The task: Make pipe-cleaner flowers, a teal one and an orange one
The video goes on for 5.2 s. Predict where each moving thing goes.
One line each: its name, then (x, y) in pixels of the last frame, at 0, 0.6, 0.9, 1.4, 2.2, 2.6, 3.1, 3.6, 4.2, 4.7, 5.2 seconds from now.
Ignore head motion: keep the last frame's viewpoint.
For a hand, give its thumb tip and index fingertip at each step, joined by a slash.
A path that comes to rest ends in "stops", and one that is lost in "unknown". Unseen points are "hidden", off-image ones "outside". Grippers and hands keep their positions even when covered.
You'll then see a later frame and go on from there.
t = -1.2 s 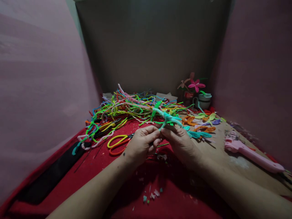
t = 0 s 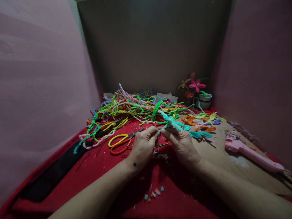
left hand: (161, 133)/(159, 142) (162, 134)/(160, 141) (162, 129)/(160, 137) (161, 133)/(161, 136) (163, 133)/(160, 140) (165, 132)/(162, 142) (163, 132)/(162, 138) (163, 136)/(164, 138) (162, 133)/(163, 139) (164, 130)/(163, 138) (162, 134)/(161, 134)
right hand: (162, 131)/(161, 135) (162, 130)/(162, 135) (163, 130)/(159, 133) (163, 132)/(166, 135) (162, 131)/(161, 130) (163, 130)/(162, 130) (163, 129)/(162, 131) (164, 129)/(164, 131) (163, 130)/(163, 130) (164, 130)/(161, 132) (164, 131)/(164, 130)

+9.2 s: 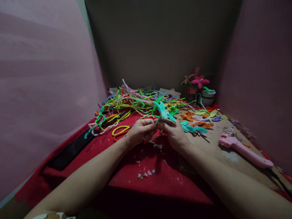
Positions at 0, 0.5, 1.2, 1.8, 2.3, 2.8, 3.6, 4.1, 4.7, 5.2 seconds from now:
teal pipe-cleaner flower: (164, 114) (163, 111) (163, 112) (161, 112) (161, 112) (163, 113) (162, 110) (165, 112) (160, 109) (163, 111)

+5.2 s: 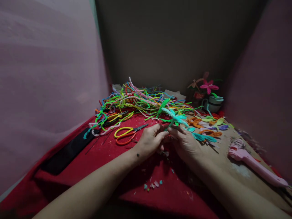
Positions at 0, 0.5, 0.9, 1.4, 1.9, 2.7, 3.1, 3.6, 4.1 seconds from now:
left hand: (169, 133)/(167, 137) (166, 129)/(164, 135) (168, 129)/(166, 133) (168, 130)/(165, 137) (171, 133)/(168, 138) (168, 133)/(169, 135) (168, 133)/(169, 136) (169, 133)/(168, 138) (166, 133)/(167, 128)
right hand: (169, 130)/(169, 130) (166, 130)/(165, 130) (168, 130)/(166, 128) (167, 130)/(167, 132) (169, 130)/(169, 132) (168, 130)/(169, 127) (168, 130)/(169, 132) (170, 128)/(170, 132) (174, 130)/(175, 134)

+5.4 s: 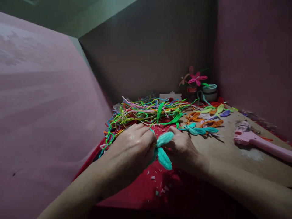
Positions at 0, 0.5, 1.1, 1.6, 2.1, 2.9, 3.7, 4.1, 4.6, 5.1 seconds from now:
teal pipe-cleaner flower: (159, 146) (160, 147) (157, 142) (170, 118) (172, 119) (167, 119) (164, 119) (165, 120) (167, 119) (169, 122)
left hand: (152, 142)/(149, 153) (152, 144)/(151, 155) (151, 141)/(152, 138) (169, 138)/(165, 132) (164, 134)/(167, 136) (163, 132)/(165, 134) (163, 133)/(163, 138) (163, 134)/(166, 138) (162, 132)/(161, 134) (161, 131)/(163, 118)
right hand: (162, 145)/(165, 152) (162, 146)/(165, 152) (160, 147)/(163, 152) (166, 129)/(166, 131) (165, 128)/(166, 133) (164, 130)/(161, 130) (162, 132)/(161, 138) (163, 133)/(162, 138) (163, 131)/(165, 135) (163, 133)/(164, 138)

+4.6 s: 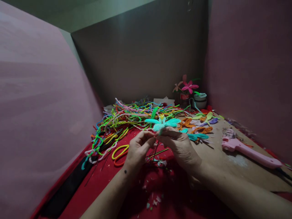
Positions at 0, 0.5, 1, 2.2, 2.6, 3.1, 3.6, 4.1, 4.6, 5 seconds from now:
teal pipe-cleaner flower: (162, 125) (165, 128) (164, 126) (168, 123) (169, 125) (162, 122) (165, 126) (162, 122) (165, 126) (164, 126)
left hand: (157, 138)/(156, 140) (158, 138)/(160, 124) (163, 141)/(166, 130) (162, 146)/(158, 139) (161, 142)/(162, 148) (159, 139)/(158, 143) (159, 142)/(162, 144) (159, 136)/(160, 139) (156, 142)/(160, 144) (157, 139)/(157, 145)
right hand: (159, 137)/(160, 142) (158, 139)/(159, 145) (159, 140)/(158, 144) (162, 135)/(163, 138) (161, 135)/(163, 141) (160, 136)/(158, 141) (160, 136)/(159, 139) (160, 137)/(156, 134) (158, 138)/(159, 140) (158, 138)/(157, 142)

